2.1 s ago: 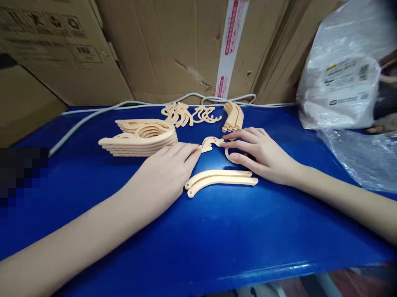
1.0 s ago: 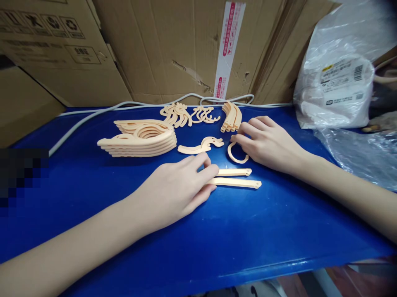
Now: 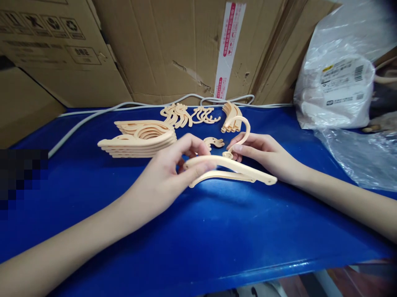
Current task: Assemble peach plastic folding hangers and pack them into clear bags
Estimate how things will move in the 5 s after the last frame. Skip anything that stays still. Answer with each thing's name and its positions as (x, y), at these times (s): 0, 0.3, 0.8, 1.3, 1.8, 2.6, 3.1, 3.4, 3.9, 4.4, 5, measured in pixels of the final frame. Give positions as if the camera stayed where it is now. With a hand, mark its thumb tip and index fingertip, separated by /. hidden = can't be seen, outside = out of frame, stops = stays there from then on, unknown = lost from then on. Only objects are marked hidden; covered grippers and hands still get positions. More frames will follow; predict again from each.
peach plastic hanger hook: (246, 132) (244, 134) (228, 136) (231, 138) (232, 136) (234, 131) (231, 134) (230, 135) (231, 136) stops
peach plastic hanger arm: (230, 164) (213, 160) (189, 163) (190, 175) (190, 167) (200, 169) (197, 170) (195, 167) (191, 169) (193, 171) (193, 173)
left hand: (213, 160)/(207, 162) (192, 125)/(196, 143) (205, 158)/(189, 176) (208, 182)/(187, 185) (201, 166)/(196, 170) (211, 168)/(204, 176) (211, 171)/(213, 168) (212, 174)/(216, 160) (212, 175)/(215, 162) (214, 174)/(213, 168) (211, 174)/(209, 172)
right hand: (230, 147)/(232, 156) (230, 150)/(228, 156) (219, 152)/(217, 145) (222, 150)/(216, 141) (224, 150)/(220, 134) (227, 147)/(226, 130) (226, 148)/(221, 131) (227, 148)/(222, 132) (223, 151)/(222, 132) (225, 151)/(217, 129) (225, 152)/(213, 130)

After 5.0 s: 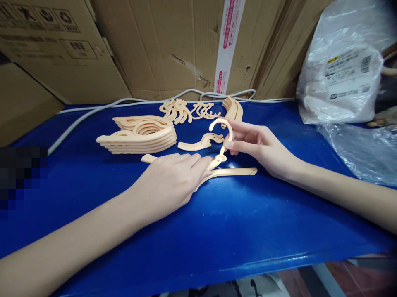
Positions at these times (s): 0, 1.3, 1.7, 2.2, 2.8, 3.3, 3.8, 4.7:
peach plastic hanger hook: (230, 132) (228, 135) (228, 135) (229, 135) (230, 136) (230, 136) (231, 138) (205, 135)
peach plastic hanger arm: (190, 167) (191, 169) (190, 170) (190, 169) (190, 169) (191, 169) (179, 176) (175, 183)
peach plastic hanger arm: (223, 172) (223, 172) (223, 172) (223, 172) (223, 172) (223, 172) (223, 172) (226, 179)
left hand: (209, 169)/(207, 167) (213, 172)/(206, 170) (208, 171)/(207, 171) (210, 173)/(208, 168) (210, 172)/(211, 166) (211, 171)/(211, 166) (206, 172)/(209, 172) (200, 160)/(207, 154)
right hand: (223, 146)/(211, 124) (222, 151)/(212, 127) (222, 151)/(212, 126) (222, 152)/(211, 127) (223, 153)/(211, 129) (224, 153)/(211, 129) (220, 157)/(213, 134) (225, 170)/(218, 176)

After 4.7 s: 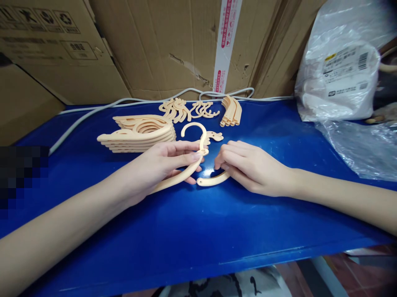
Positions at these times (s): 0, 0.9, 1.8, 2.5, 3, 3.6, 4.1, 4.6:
peach plastic hanger arm: (225, 175) (232, 167) (228, 163) (227, 167) (225, 171) stops
left hand: (199, 157)/(206, 151) (205, 152)/(208, 162) (206, 156)/(210, 164) (204, 160)/(214, 159) (206, 162)/(212, 161) (207, 161)/(214, 160) (207, 159)/(216, 157) (206, 158)/(215, 155)
right hand: (223, 166)/(217, 173) (225, 173)/(227, 174) (219, 165)/(216, 161) (219, 169)/(217, 165) (217, 175)/(216, 170) (217, 175)/(212, 168) (218, 176)/(217, 173) (217, 175)/(220, 171)

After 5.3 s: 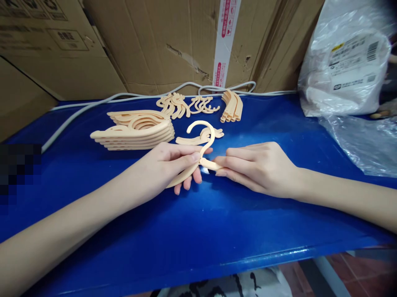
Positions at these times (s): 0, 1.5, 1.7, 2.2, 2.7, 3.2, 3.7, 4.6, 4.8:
peach plastic hanger hook: (212, 132) (214, 138) (215, 139) (213, 161) (225, 123) (230, 131) (229, 130) (231, 132) (231, 134)
peach plastic hanger arm: (176, 180) (180, 182) (180, 183) (174, 181) (211, 175) (230, 165) (228, 163) (228, 157) (228, 158)
peach plastic hanger arm: (227, 169) (229, 146) (228, 144) (222, 142) (233, 119) (234, 123) (235, 124) (229, 132) (229, 134)
small peach plastic hanger clip: (202, 138) (202, 138) (202, 138) (202, 138) (202, 138) (202, 138) (203, 136) (196, 148) (195, 149)
left hand: (205, 159)/(215, 159) (212, 159)/(204, 184) (213, 160)/(205, 185) (213, 168)/(205, 189) (211, 181)/(218, 170) (201, 163)/(205, 152) (197, 164)/(203, 143) (193, 159)/(194, 152) (189, 159)/(190, 156)
right hand: (219, 172)/(215, 166) (224, 164)/(217, 160) (224, 163)/(217, 159) (221, 164)/(214, 158) (234, 141)/(236, 138) (237, 137)/(235, 134) (239, 136)/(233, 137) (235, 138)/(226, 133) (236, 139)/(226, 137)

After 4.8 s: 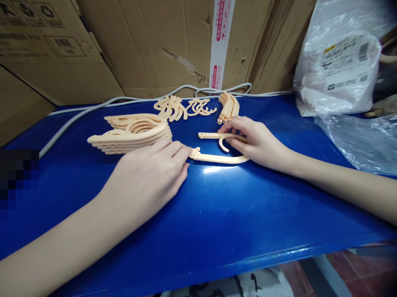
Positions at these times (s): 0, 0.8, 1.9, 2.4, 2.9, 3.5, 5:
peach plastic hanger hook: (227, 136) (220, 137) (231, 129) (230, 126) (229, 129) (227, 133) (227, 132)
peach plastic hanger arm: (225, 136) (222, 133) (233, 124) (230, 122) (229, 126) (226, 131) (227, 130)
left hand: (185, 162)/(187, 158) (188, 157)/(190, 161) (191, 155)/(179, 173) (196, 163)/(190, 177) (202, 168)/(193, 172) (193, 166)/(187, 172) (196, 169)/(185, 175)
right hand: (232, 141)/(222, 139) (216, 161)/(218, 160) (218, 168)/(211, 156) (217, 171)/(212, 159) (217, 169)/(210, 161) (216, 169)/(210, 163) (216, 173)/(209, 166)

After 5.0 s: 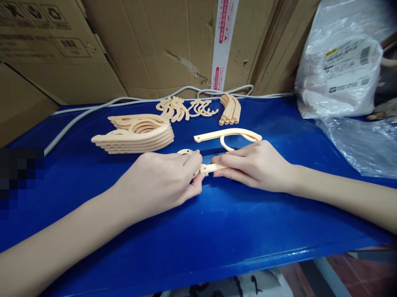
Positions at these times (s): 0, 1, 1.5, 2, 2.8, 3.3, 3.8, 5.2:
peach plastic hanger hook: (229, 134) (228, 131) (219, 140) (217, 138) (216, 133) stops
peach plastic hanger arm: (226, 166) (225, 164) (226, 163) (227, 163) (227, 175) (226, 173) (224, 176) (221, 175)
peach plastic hanger arm: (229, 131) (227, 128) (222, 133) (218, 132) (220, 129) (221, 128) stops
small peach plastic hanger clip: (187, 154) (188, 154) (187, 154) (189, 155) (201, 151) (211, 159) (213, 164) (215, 171)
left hand: (199, 169)/(187, 175) (199, 170)/(188, 178) (196, 168)/(189, 174) (194, 173)/(187, 180) (202, 177)/(206, 181) (195, 173)/(202, 184) (189, 176)/(202, 187) (209, 185)/(210, 175)
right hand: (218, 174)/(211, 166) (217, 173)/(214, 166) (226, 142)/(227, 147) (227, 135)/(222, 145) (230, 135)/(220, 141) (231, 136)/(220, 140) (230, 135)/(220, 140) (229, 139)/(220, 139)

